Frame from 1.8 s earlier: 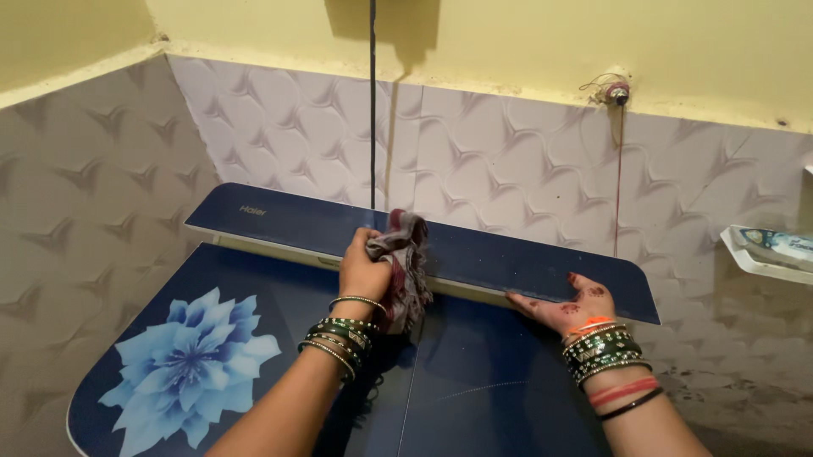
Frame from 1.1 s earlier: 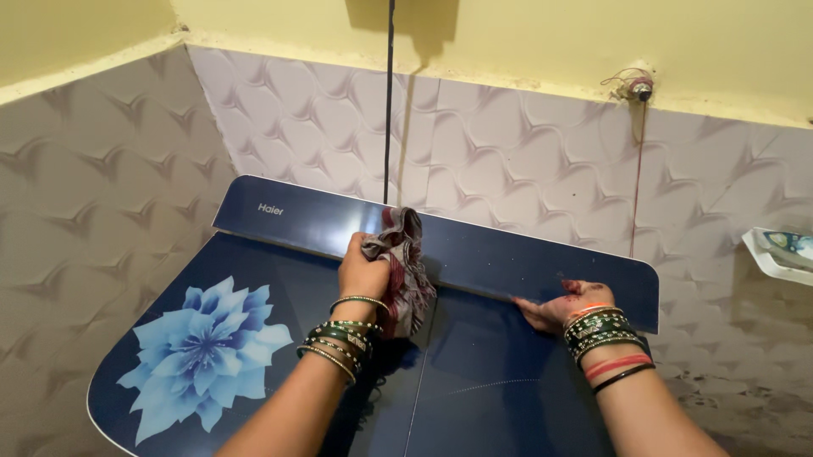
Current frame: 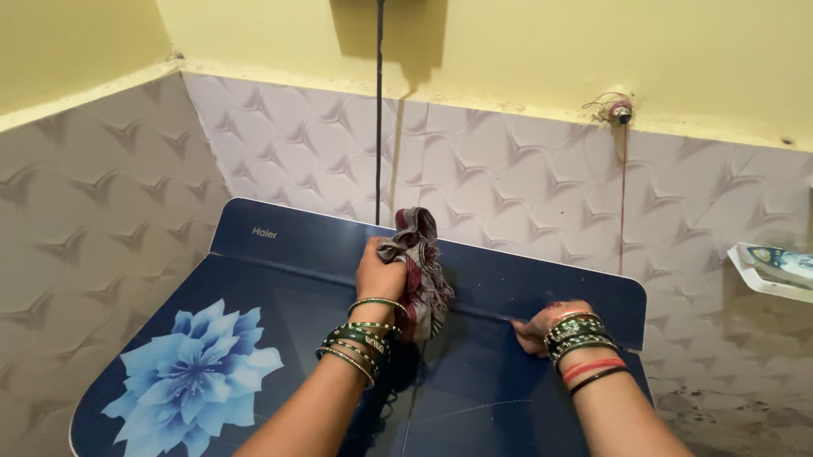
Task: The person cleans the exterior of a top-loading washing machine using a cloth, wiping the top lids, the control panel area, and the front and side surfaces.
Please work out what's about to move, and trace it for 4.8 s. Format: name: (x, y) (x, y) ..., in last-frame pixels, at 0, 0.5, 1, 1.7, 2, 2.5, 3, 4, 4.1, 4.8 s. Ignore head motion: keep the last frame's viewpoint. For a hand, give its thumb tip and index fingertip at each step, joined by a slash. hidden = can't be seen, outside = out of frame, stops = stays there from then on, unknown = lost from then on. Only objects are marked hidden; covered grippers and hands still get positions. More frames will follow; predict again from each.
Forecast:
maroon and grey striped cloth: (420, 269) (425, 268) (401, 226) (540, 266) (325, 238) (605, 300) (317, 238) (255, 280) (358, 297) (214, 306)
left hand: (400, 260)/(390, 242) (407, 257)/(395, 244) (405, 240)/(377, 200) (519, 282)/(543, 255) (337, 254)/(328, 217) (601, 333)/(626, 308) (326, 264)/(316, 227) (283, 291)/(259, 269) (381, 315)/(369, 298) (224, 319)/(210, 294)
right hand: (564, 313)/(543, 320) (567, 298)/(543, 311) (624, 312)/(659, 309) (617, 328)/(638, 310) (608, 317)/(642, 307) (636, 317)/(646, 310) (615, 314)/(646, 307) (558, 334)/(582, 293) (555, 332)/(580, 291) (569, 387)/(587, 352)

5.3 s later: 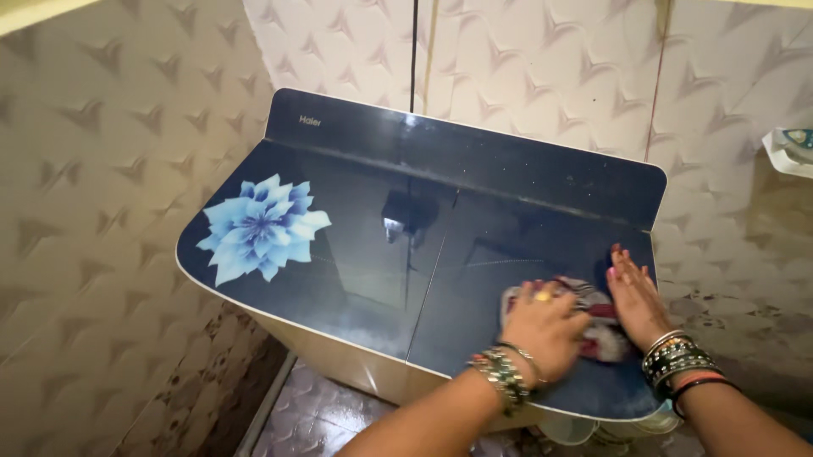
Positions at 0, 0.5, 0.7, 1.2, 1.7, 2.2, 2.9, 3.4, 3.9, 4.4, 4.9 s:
maroon and grey striped cloth: (574, 315) (357, 242) (535, 341) (282, 217) (541, 313) (349, 189) (319, 178) (552, 202) (347, 117) (588, 172) (403, 131)
left hand: (572, 334)/(573, 307) (374, 253)/(355, 230) (536, 376)/(547, 346) (295, 227)/(285, 199) (531, 316)/(546, 274) (364, 199)/(346, 179) (320, 195)/(306, 169) (544, 223)/(571, 199) (343, 138)/(342, 98) (579, 196)/(601, 161) (405, 151)/(403, 109)
right hand: (609, 273)/(614, 248) (596, 313)/(612, 278) (599, 312)/(616, 279) (600, 315)/(619, 285) (613, 315)/(627, 293) (597, 315)/(624, 286) (600, 320)/(631, 289) (604, 328)/(630, 297) (567, 240)/(602, 207) (590, 234)/(634, 207) (585, 231)/(627, 207)

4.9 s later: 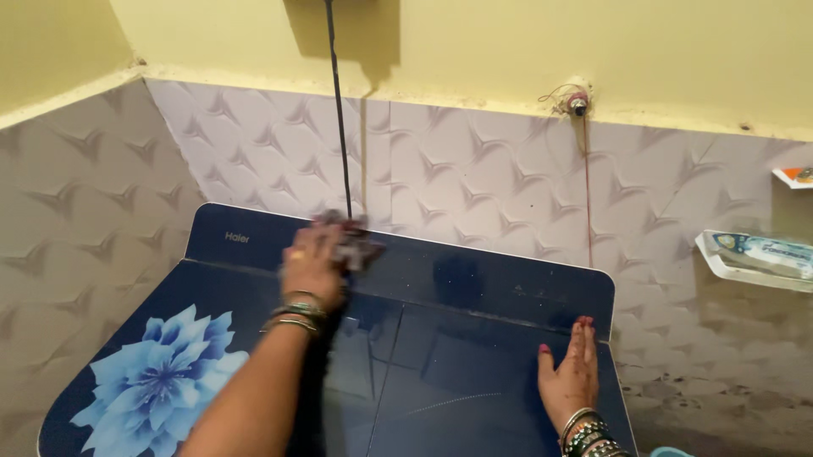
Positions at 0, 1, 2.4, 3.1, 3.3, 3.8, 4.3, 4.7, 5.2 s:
maroon and grey striped cloth: (340, 248) (255, 222) (442, 321) (352, 278) (480, 317) (495, 293) (531, 343) (400, 305) (422, 354)
left hand: (343, 268)/(339, 225) (268, 244)/(247, 206) (428, 341)/(444, 310) (371, 302)/(351, 264) (465, 343)/(488, 308) (503, 324)/(515, 279) (530, 375)/(552, 338) (396, 322)/(393, 290) (432, 369)/(436, 350)
right hand: (544, 346)/(584, 319) (472, 328)/(506, 291) (493, 333)/(509, 299) (506, 366)/(538, 339) (521, 371)/(553, 340) (577, 368)/(604, 346) (595, 371)/(614, 346) (540, 396)/(554, 352) (534, 378)/(549, 347)

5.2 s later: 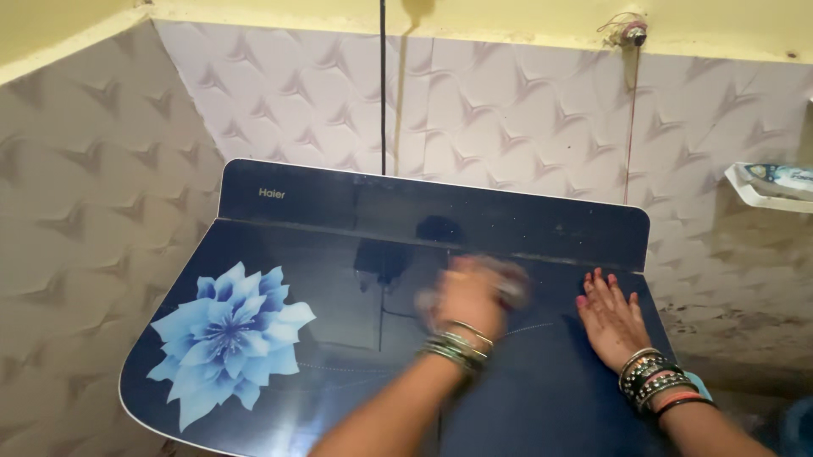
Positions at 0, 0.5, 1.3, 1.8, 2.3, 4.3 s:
maroon and grey striped cloth: (485, 287) (307, 259) (418, 308) (480, 344) (207, 321) (464, 282)
left hand: (498, 299)/(498, 283) (304, 262)/(297, 246) (410, 298)/(411, 294) (478, 366)/(476, 340) (217, 339)/(208, 308) (446, 243)/(489, 241)
right hand: (579, 306)/(589, 278) (585, 319)/(607, 290) (580, 327)/(601, 297) (578, 364)/(598, 326) (571, 378)/(608, 346) (662, 362)/(677, 334)

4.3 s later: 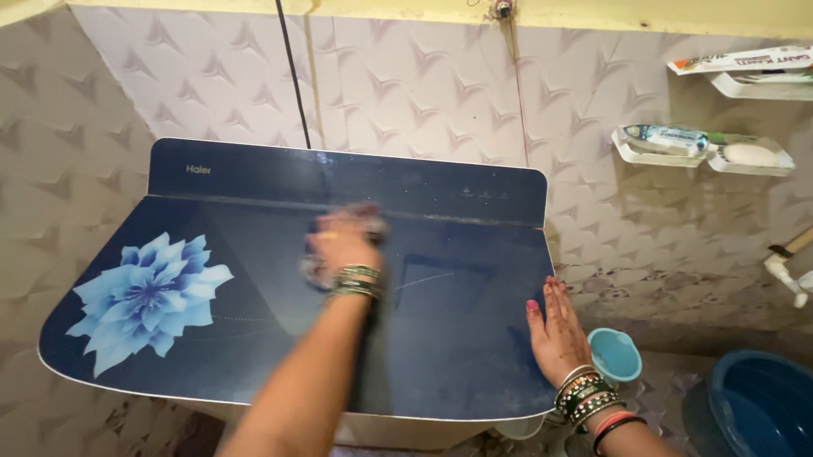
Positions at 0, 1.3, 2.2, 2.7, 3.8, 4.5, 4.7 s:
maroon and grey striped cloth: (351, 239) (387, 287) (352, 323) (124, 261) (133, 228) (289, 229) (154, 223)
left hand: (332, 204)/(371, 201) (387, 297)/(403, 282) (343, 347)/(354, 306) (135, 276)/(127, 244) (166, 245)/(144, 209) (285, 253)/(291, 217) (168, 243)/(144, 207)
right hand: (532, 305)/(551, 281) (504, 307)/(528, 280) (426, 305)/(444, 276) (428, 303)/(449, 275) (429, 304)/(445, 278) (495, 274)/(519, 261) (478, 277)/(507, 261)

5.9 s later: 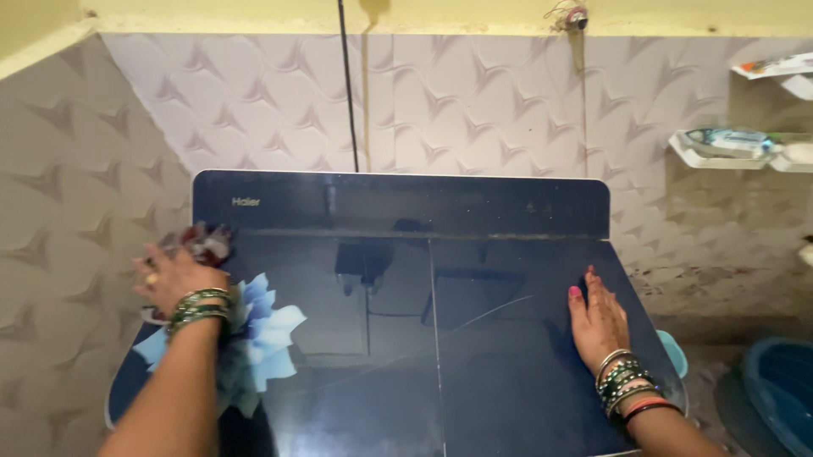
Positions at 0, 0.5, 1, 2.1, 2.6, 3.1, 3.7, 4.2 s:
maroon and grey striped cloth: (197, 254) (511, 339) (167, 321) (392, 366) (516, 356) (524, 357) (330, 334) (627, 311)
left hand: (227, 275)/(189, 245) (493, 349)/(502, 313) (181, 340)/(164, 309) (391, 371)/(384, 359) (514, 406)/(520, 358) (529, 367)/(507, 330) (345, 352)/(330, 312) (629, 335)/(636, 305)
right hand: (573, 290)/(591, 270) (577, 289)/(592, 270) (580, 311)/(586, 287) (615, 335)/(608, 310) (650, 333)/(637, 305) (638, 332)/(630, 301) (633, 339)/(626, 311) (638, 323)/(644, 296)

